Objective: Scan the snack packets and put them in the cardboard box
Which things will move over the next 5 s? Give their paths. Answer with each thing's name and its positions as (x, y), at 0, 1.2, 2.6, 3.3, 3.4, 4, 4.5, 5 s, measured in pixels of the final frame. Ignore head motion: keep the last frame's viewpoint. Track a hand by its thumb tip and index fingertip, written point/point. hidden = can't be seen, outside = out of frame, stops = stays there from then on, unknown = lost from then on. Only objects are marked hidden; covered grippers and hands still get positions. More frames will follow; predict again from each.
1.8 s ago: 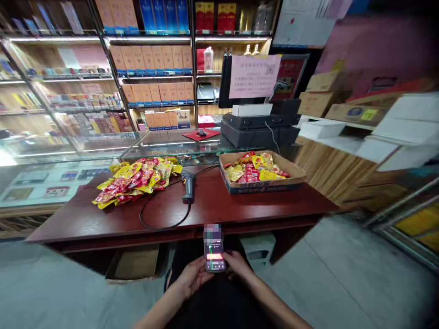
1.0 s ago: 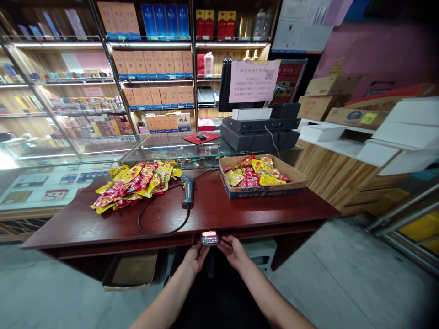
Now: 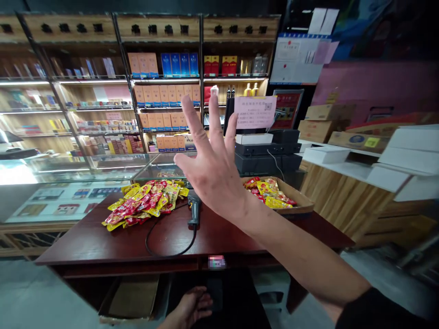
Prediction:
gray barcode scanner: (194, 208) (207, 202) (205, 218) (226, 194) (237, 189) (272, 189) (271, 191) (276, 188)
red snack packet: hidden hidden (197, 200) (211, 196) (222, 191) (254, 191) stops
left hand: (203, 288)/(203, 287) (154, 203)/(153, 204) (198, 202)/(196, 202) (210, 196)/(211, 195) (220, 190)/(222, 190) (256, 189)/(252, 189) (253, 189)/(250, 188) unknown
right hand: (183, 166)/(176, 166) (200, 206)/(203, 205) (200, 217)/(201, 219) (221, 192)/(221, 191) (231, 186)/(231, 186) (264, 187)/(266, 188) (266, 188)/(264, 188) (270, 185)/(270, 184)

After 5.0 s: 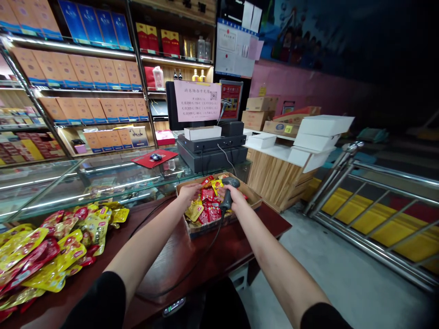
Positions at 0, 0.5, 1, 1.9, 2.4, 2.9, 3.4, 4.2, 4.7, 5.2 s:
gray barcode scanner: (228, 190) (193, 201) (127, 234) (134, 246) (161, 246) (159, 255) (158, 259) (173, 229) (179, 222) (207, 204)
yellow snack packet: hidden hidden hidden (70, 244) (143, 221) (147, 223) (146, 224) (147, 224) (156, 223) (186, 203)
right hand: (223, 187)/(222, 186) (188, 194)/(186, 193) (119, 232)/(117, 231) (124, 245)/(127, 243) (149, 246)/(154, 242) (150, 262)/(155, 262) (148, 268)/(154, 270) (165, 222)/(165, 220) (176, 212)/(170, 216) (205, 196)/(199, 199)

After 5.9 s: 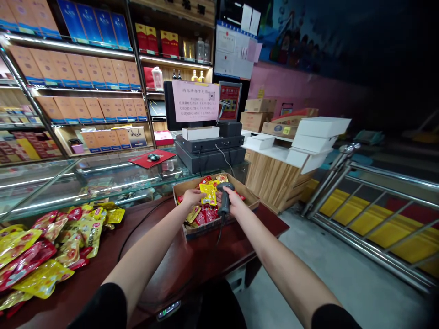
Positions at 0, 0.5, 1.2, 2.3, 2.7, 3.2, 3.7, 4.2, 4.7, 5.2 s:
gray barcode scanner: (224, 196) (219, 191) (131, 241) (117, 264) (103, 283) (105, 282) (127, 251) (138, 242) (176, 214) (221, 196)
yellow snack packet: (208, 193) (205, 204) (205, 204) (205, 204) (205, 204) (205, 204) (205, 204) (205, 204) (205, 204) hidden
yellow snack packet: hidden hidden hidden hidden (87, 248) (95, 245) (99, 247) (119, 244) (158, 213) (203, 191)
left hand: (209, 194)/(204, 194) (201, 190)/(197, 188) (100, 245)/(101, 237) unknown
right hand: (223, 188)/(219, 191) (217, 183)/(214, 187) (116, 242)/(122, 237) (97, 270)/(110, 264) (82, 295)/(97, 289) (87, 292)/(100, 292) (113, 252)/(118, 248) (130, 233)/(128, 236) (171, 206)/(167, 209) (216, 186)/(213, 190)

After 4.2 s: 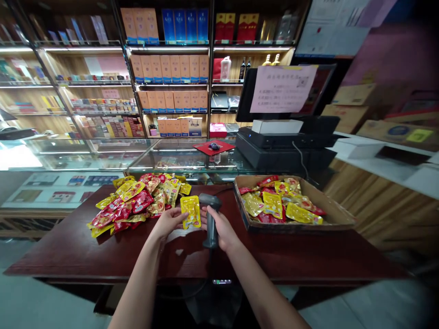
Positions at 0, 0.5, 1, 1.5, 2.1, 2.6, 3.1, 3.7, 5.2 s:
gray barcode scanner: (211, 216) (250, 203) (305, 200) (314, 200) (229, 193) (192, 205) (184, 198) (189, 197) (229, 205)
yellow snack packet: (191, 211) (225, 197) (274, 190) (277, 208) stops
yellow snack packet: hidden hidden hidden hidden hidden hidden hidden (123, 179) (142, 188)
pile of red and yellow snack packets: (136, 202) (136, 202) (136, 202) (136, 202) (136, 202) (136, 202) (136, 202) (148, 203) (185, 203)
left hand: (191, 214)/(189, 215) (228, 198)/(221, 199) (283, 192)/(269, 192) (279, 188)/(270, 185) (209, 189)/(206, 185) (172, 199)/(170, 196) (158, 193)/(157, 188) (145, 189)/(141, 187) (152, 191)/(150, 190)
right hand: (207, 206)/(203, 208) (246, 194)/(241, 196) (300, 188)/(295, 192) (310, 189)/(305, 193) (226, 183)/(221, 186) (186, 195)/(183, 200) (180, 191)/(177, 195) (186, 191)/(183, 194) (226, 198)/(224, 197)

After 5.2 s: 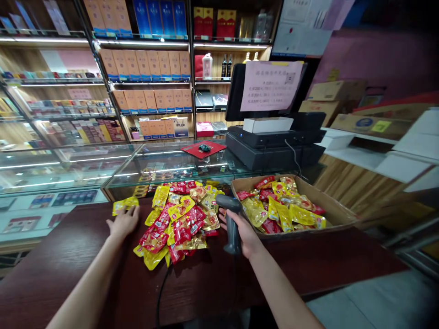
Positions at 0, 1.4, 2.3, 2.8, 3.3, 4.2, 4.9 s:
gray barcode scanner: (231, 218) (233, 242) (224, 253) (221, 254) (219, 251) (221, 258) (247, 231)
yellow snack packet: (126, 207) (169, 204) (199, 202) (200, 204) (201, 205) (204, 212) (221, 220)
left hand: (138, 209)/(136, 207) (165, 206)/(169, 203) (201, 208)/(189, 207) (199, 209)/(190, 207) (200, 210)/(190, 208) (204, 213)/(194, 210) (218, 218)/(208, 213)
right hand: (227, 212)/(223, 209) (225, 236)/(223, 237) (214, 259)/(214, 253) (212, 261)/(212, 256) (211, 258)/(211, 254) (212, 262)/(213, 260) (242, 224)/(236, 218)

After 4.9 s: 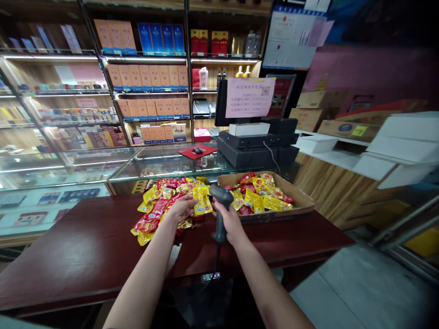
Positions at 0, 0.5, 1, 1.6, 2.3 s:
gray barcode scanner: (221, 208) (264, 195) (291, 193) (250, 192) (199, 219)
yellow snack packet: (202, 200) (244, 191) (270, 191) (261, 199) (261, 199)
left hand: (200, 201)/(193, 198) (241, 190)/(236, 188) (265, 185)/(259, 183) (229, 184)/(227, 183) (180, 213)/(173, 207)
right hand: (216, 202)/(214, 200) (258, 187)/(253, 186) (287, 185)/(283, 185) (245, 185)/(241, 185) (191, 213)/(189, 212)

